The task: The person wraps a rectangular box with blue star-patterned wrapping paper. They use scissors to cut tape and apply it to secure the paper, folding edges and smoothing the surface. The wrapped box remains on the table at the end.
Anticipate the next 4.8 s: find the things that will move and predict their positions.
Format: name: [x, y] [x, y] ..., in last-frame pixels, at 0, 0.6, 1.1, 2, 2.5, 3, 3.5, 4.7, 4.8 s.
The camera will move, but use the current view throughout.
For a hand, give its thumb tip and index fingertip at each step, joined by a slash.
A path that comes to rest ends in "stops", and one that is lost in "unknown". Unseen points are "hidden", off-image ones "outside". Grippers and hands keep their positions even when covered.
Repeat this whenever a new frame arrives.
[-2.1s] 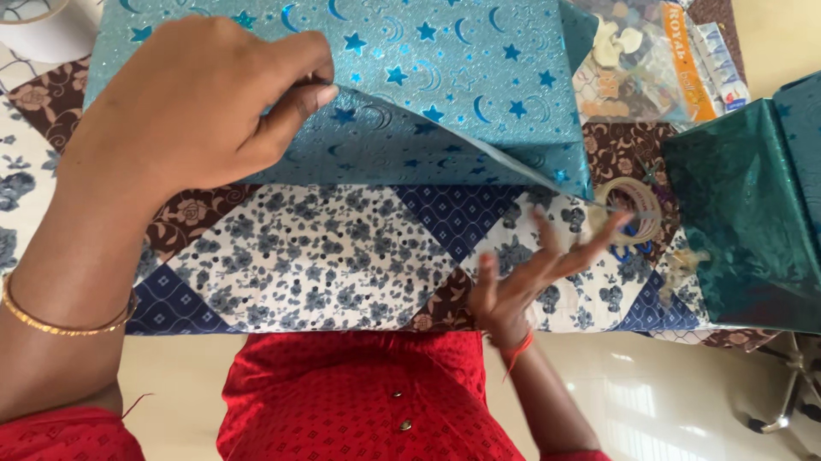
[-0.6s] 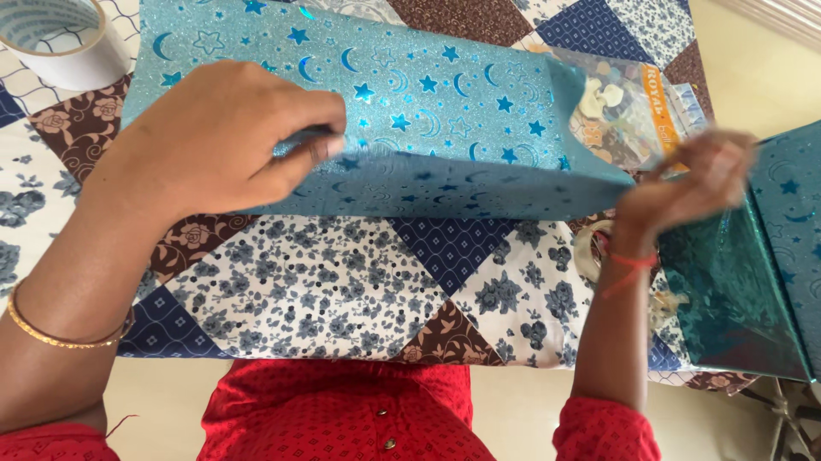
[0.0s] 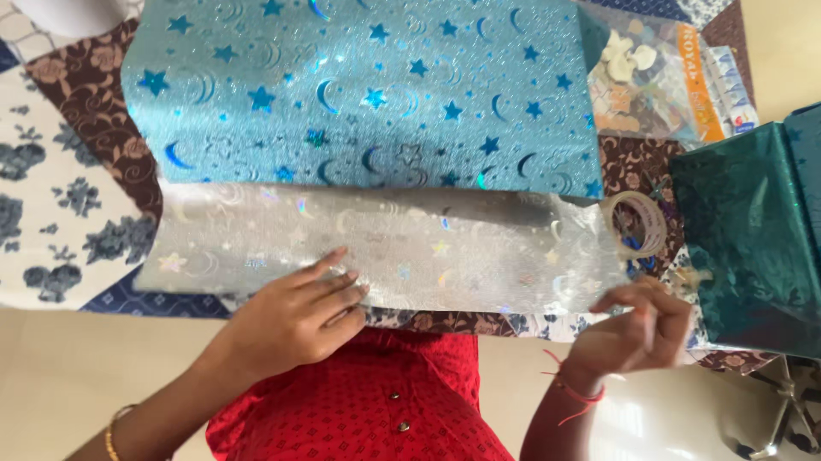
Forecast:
blue star-patterned wrapping paper: [366, 160] [385, 177] stops
blue-handled scissors: [638, 256] [638, 256] [638, 256] [638, 256] [638, 256] [638, 256] [644, 251] [559, 283] [558, 281]
strip of clear tape: [518, 186] [526, 228] [506, 237] [504, 216] [497, 206] [519, 220] [517, 228] [511, 302] [507, 298]
left hand: [353, 319]/[357, 314] [442, 194]/[441, 158] [495, 246]/[494, 190] [489, 208]/[505, 194] [482, 217]/[506, 183] [491, 233]/[540, 203] [484, 249]/[536, 203] [487, 315]/[540, 265] [485, 315]/[537, 268]
right hand: [641, 313]/[636, 306] [505, 228]/[546, 241] [474, 249]/[525, 251] [498, 229]/[548, 217] [529, 249]/[556, 257] [707, 272]/[704, 270] [612, 266]/[639, 259] [513, 287]/[499, 268] [504, 280]/[509, 270]

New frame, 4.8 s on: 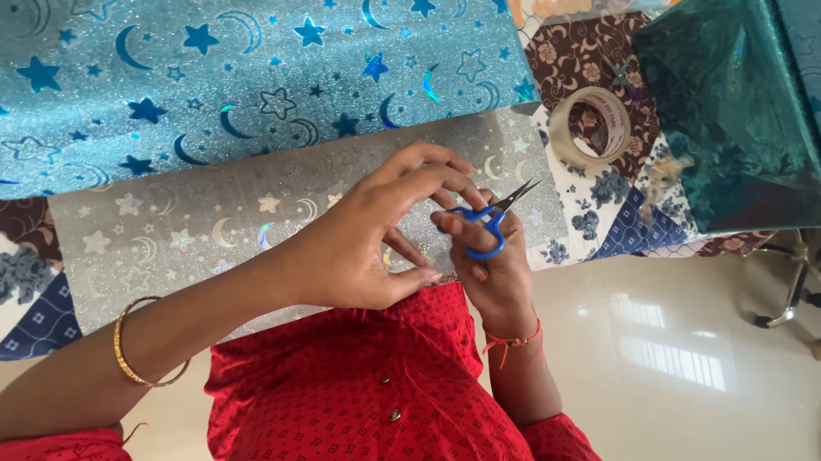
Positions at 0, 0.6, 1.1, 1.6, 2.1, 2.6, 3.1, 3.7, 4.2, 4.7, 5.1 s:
blue-handled scissors: [488, 222] [520, 213] [515, 212] [518, 207] [489, 257] [486, 242] [483, 258] [648, 221] [660, 215] [651, 192] [638, 189]
strip of clear tape: [449, 246] [439, 257] [441, 269] [444, 263] [445, 190] [446, 222] [434, 212] [417, 246] [407, 253] [405, 250] [412, 241]
left hand: [429, 270]/[476, 204] [412, 272]/[435, 252] [409, 296]/[452, 261] [408, 285]/[460, 250] [418, 211]/[463, 161] [419, 242]/[464, 201] [405, 235]/[462, 184] [398, 251]/[463, 162] [399, 267]/[450, 138] [384, 251]/[438, 127] [388, 245]/[429, 121]
right hand: [459, 219]/[466, 205] [468, 229]/[514, 195] [481, 236]/[521, 193] [483, 231]/[521, 187] [479, 296]/[500, 258] [485, 276]/[500, 247] [474, 293]/[498, 267] [626, 226]/[662, 228] [665, 229]/[668, 212] [660, 201]/[675, 201] [539, 202]/[539, 193]

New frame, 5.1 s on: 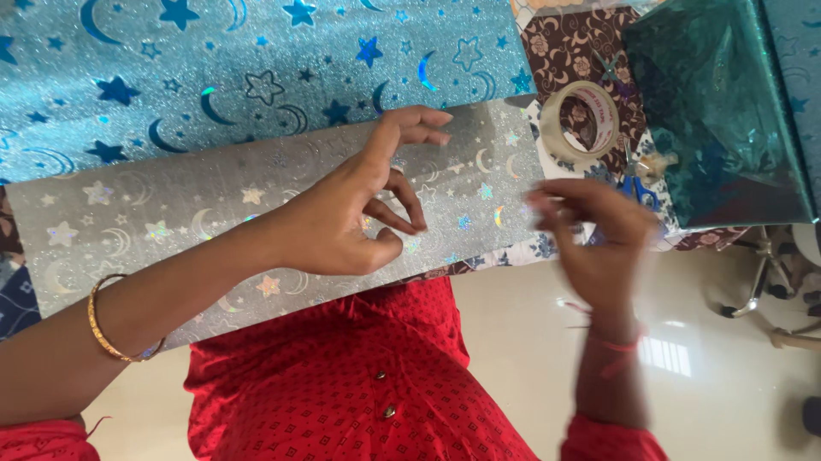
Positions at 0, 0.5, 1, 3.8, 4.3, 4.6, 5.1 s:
blue star-patterned wrapping paper: [263, 134] [263, 134] [263, 134] [270, 154] [264, 154] [264, 152] [255, 156]
strip of clear tape: [418, 234] [394, 232] [388, 234] [316, 118] [314, 124] [308, 110] hidden
left hand: [392, 238]/[439, 114] [368, 254]/[402, 126] [358, 252]/[388, 129] unknown
right hand: [541, 198]/[541, 190] [406, 209]/[405, 204] [403, 222]/[397, 202] [318, 121]/[312, 111] [320, 127]/[316, 123] [318, 106]/[310, 104] [314, 101]/[307, 99]

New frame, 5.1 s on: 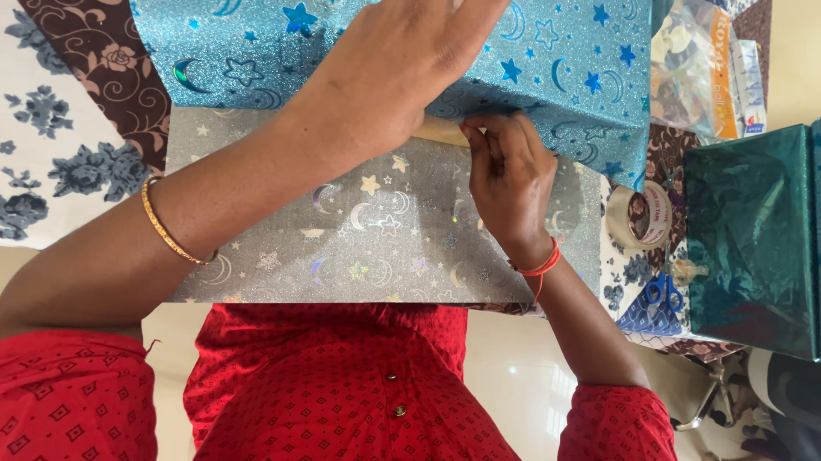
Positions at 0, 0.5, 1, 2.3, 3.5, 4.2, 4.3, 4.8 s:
left hand: [413, 52]/outside [426, 60]/outside [423, 69]/outside [438, 70]/outside [414, 45]/outside [417, 45]/outside [423, 42]/outside [437, 68]/outside
right hand: [475, 126]/[474, 123] [476, 127]/[473, 126] [461, 141]/[470, 135] [470, 128]/[476, 130] [455, 170]/[456, 169] [476, 141]/[480, 139] [474, 139]/[482, 137] [468, 127]/[484, 131]

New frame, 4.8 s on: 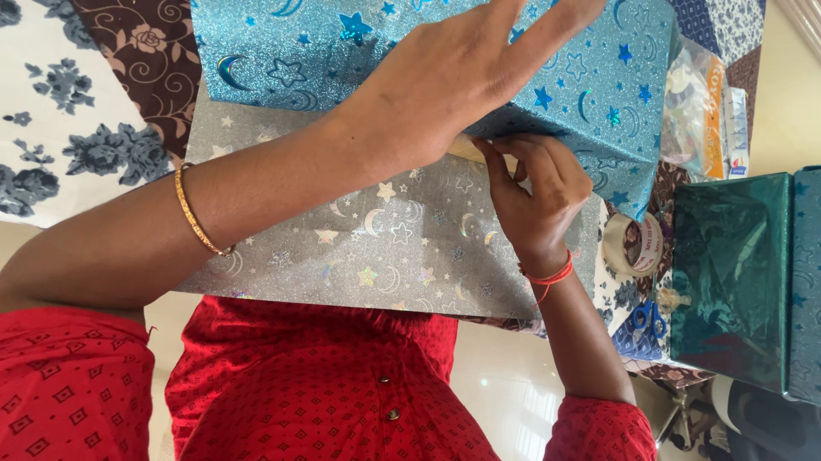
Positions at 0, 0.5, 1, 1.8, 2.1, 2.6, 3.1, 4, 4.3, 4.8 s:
left hand: [462, 83]/outside [454, 68]/outside [472, 99]/[580, 0] [472, 79]/[569, 9] [470, 69]/[567, 2] [458, 66]/[570, 1] [450, 72]/[568, 14] [453, 295]/[448, 234] [454, 300]/[453, 244] [463, 306]/[462, 245]
right hand: [486, 142]/[504, 147] [484, 142]/[496, 157] [482, 138]/[504, 151] [479, 130]/[590, 112] [475, 119]/[602, 85] [460, 191]/[496, 166] [458, 188]/[482, 153] [501, 290]/[495, 290] [484, 261]/[467, 243] [480, 267]/[481, 263]

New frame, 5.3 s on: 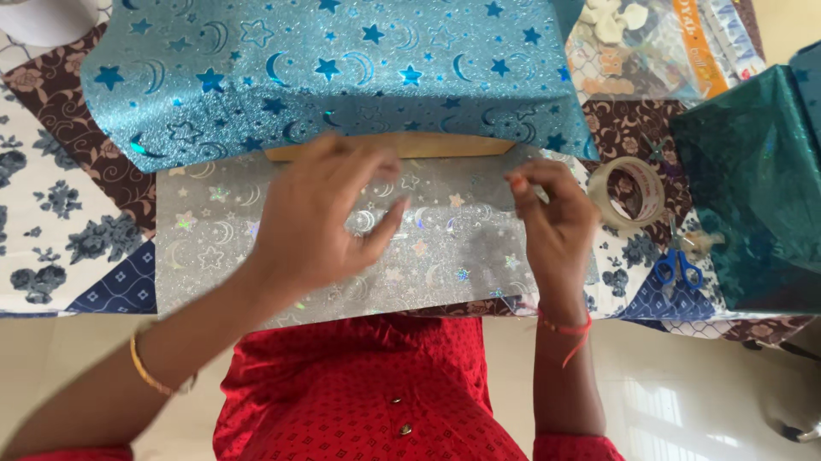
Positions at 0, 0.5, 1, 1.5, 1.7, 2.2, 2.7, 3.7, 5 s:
blue star-patterned wrapping paper: [353, 122] [348, 127] [379, 118] [376, 117] [379, 117] [373, 116] [378, 115] [371, 139] [368, 127]
left hand: [401, 209]/[393, 164] [481, 151]/[473, 146] [504, 121]/[536, 125] [487, 125]/[535, 128] [491, 126]/[535, 129] [497, 125]/[536, 128] [499, 138]/[546, 120] [494, 140]/[548, 115] [484, 144]/[524, 127]
right hand: [515, 188]/[515, 184] [517, 185]/[518, 173] [506, 194]/[511, 177] [513, 171]/[520, 152] [508, 169]/[518, 157] [499, 184]/[510, 161] [518, 151]/[528, 133] [508, 158]/[521, 129] [506, 167]/[511, 149]

